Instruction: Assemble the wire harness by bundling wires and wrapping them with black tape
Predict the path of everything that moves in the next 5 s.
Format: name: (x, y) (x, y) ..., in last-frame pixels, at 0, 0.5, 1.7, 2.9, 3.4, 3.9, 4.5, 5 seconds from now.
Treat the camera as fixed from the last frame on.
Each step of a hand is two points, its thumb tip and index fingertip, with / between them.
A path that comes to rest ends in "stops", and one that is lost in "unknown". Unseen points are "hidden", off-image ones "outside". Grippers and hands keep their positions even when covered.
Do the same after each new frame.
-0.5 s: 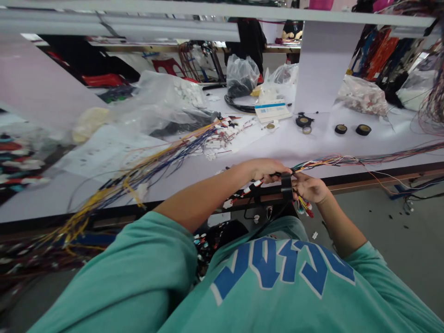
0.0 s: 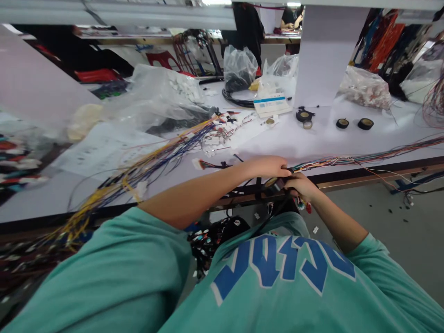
multicolored wire harness: (291, 172) (289, 169) (288, 163) (292, 173) (292, 175) (288, 174) (287, 170) (287, 169)
large black tape roll: (273, 185) (279, 186) (278, 153) (289, 185) (285, 194) (272, 190) (279, 174) (283, 161)
left hand: (289, 175)/(282, 177) (282, 176)/(281, 173) (280, 169)/(275, 159) (298, 172)/(284, 175) (292, 179)/(280, 179) (282, 179)/(285, 172) (277, 173)/(275, 169) (277, 173)/(277, 167)
right hand: (283, 186)/(284, 183) (287, 187)/(287, 183) (281, 170)/(283, 163) (298, 195)/(300, 189) (281, 189)/(285, 188) (280, 185)/(286, 186) (277, 189)/(280, 182) (275, 164)/(277, 169)

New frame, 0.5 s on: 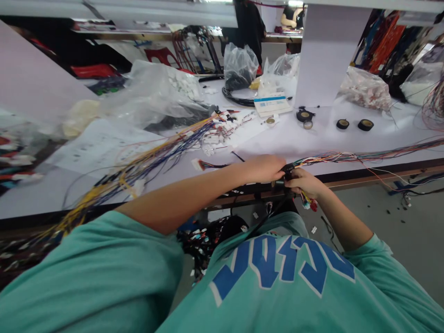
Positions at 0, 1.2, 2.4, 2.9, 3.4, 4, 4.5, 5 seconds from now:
large black tape roll: (279, 186) (278, 152) (289, 184) (285, 194) (272, 190) (278, 173) (283, 161) (283, 149)
left hand: (282, 175)/(280, 173) (280, 168)/(275, 158) (298, 172)/(284, 174) (292, 179)/(280, 179) (282, 178)/(285, 172) (277, 172)/(274, 168) (277, 173)/(277, 166) (280, 170)/(280, 166)
right hand: (287, 186)/(287, 182) (281, 170)/(283, 162) (298, 195)/(300, 188) (281, 188)/(285, 188) (280, 185)/(286, 186) (276, 188)/(280, 181) (275, 164)/(277, 168) (285, 153)/(284, 137)

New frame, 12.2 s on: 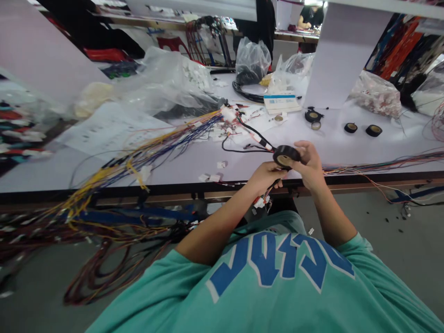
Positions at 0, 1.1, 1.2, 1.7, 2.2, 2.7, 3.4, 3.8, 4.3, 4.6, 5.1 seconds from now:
multicolored wire harness: (286, 166) (298, 162) (297, 163) (300, 164) (298, 166) (300, 170) (302, 171) (298, 164) (294, 167) (290, 170) (292, 171)
large black tape roll: (286, 157) (293, 151) (293, 151) (296, 148) (300, 181) (299, 189) (307, 190) (303, 179) (298, 180) (296, 185) (289, 186)
left hand: (288, 175)/(286, 172) (293, 163)/(288, 163) (295, 165)/(288, 165) (297, 169)/(290, 167) (286, 175)/(295, 171) (300, 172)/(296, 178) (303, 176)/(299, 177) (295, 165)/(293, 173) (291, 167)/(288, 175) (282, 176)/(290, 175) (296, 175)/(287, 173)

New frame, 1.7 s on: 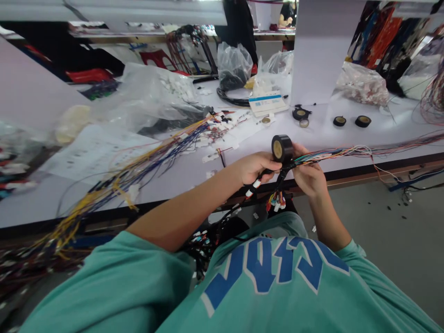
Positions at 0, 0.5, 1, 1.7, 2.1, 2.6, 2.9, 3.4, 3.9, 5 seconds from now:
multicolored wire harness: (288, 165) (288, 166) (291, 170) (293, 171) (287, 164) (285, 167) (281, 171) (283, 171) (285, 173) (283, 169)
large black tape roll: (282, 148) (291, 181) (293, 189) (300, 189) (294, 179) (290, 180) (288, 185) (281, 187) (273, 191) hidden
left hand: (285, 170)/(279, 168) (277, 176)/(286, 172) (290, 172)/(287, 178) (295, 175)/(290, 178) (285, 166)/(283, 174) (282, 167)/(280, 176) (273, 178)/(282, 176) (287, 175)/(278, 174) (280, 179)/(278, 180) (272, 175)/(272, 175)
right hand: (295, 162)/(289, 156) (294, 160)/(294, 160) (307, 137)/(304, 150) (303, 138)/(305, 146) (298, 155)/(293, 158) (287, 174)/(287, 174) (284, 176)/(284, 181) (284, 173)/(281, 177) (277, 178)/(273, 182) (269, 182)/(273, 172)

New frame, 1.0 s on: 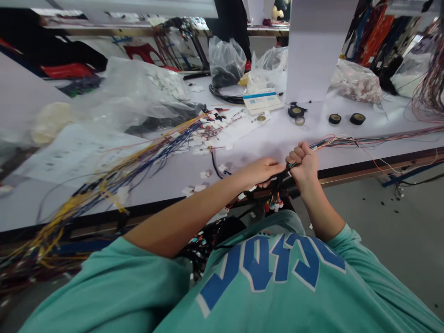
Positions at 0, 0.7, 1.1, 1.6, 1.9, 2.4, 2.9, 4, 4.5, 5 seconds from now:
multicolored wire harness: (287, 168) (289, 169) (284, 163) (281, 165) (277, 169) (279, 170) (281, 171) (280, 167) stops
large black tape roll: (289, 187) (296, 187) (291, 177) (287, 178) (285, 183) (278, 185) (270, 189) hidden hidden hidden
left hand: (286, 170)/(283, 177) (291, 173)/(286, 176) (281, 164)/(279, 172) (278, 166)/(276, 174) (270, 176)/(278, 174) (284, 173)/(274, 172) (277, 178)/(274, 178) (269, 173)/(269, 174) (268, 168)/(269, 166) (269, 171)/(272, 167)
right hand: (303, 135)/(300, 148) (299, 136)/(301, 144) (294, 153)/(289, 156) (283, 173)/(284, 172) (280, 174)/(281, 179) (280, 171)/(277, 175) (274, 177)/(269, 181) (266, 181)/(269, 171) (271, 185)/(273, 172) (258, 158)/(266, 157)

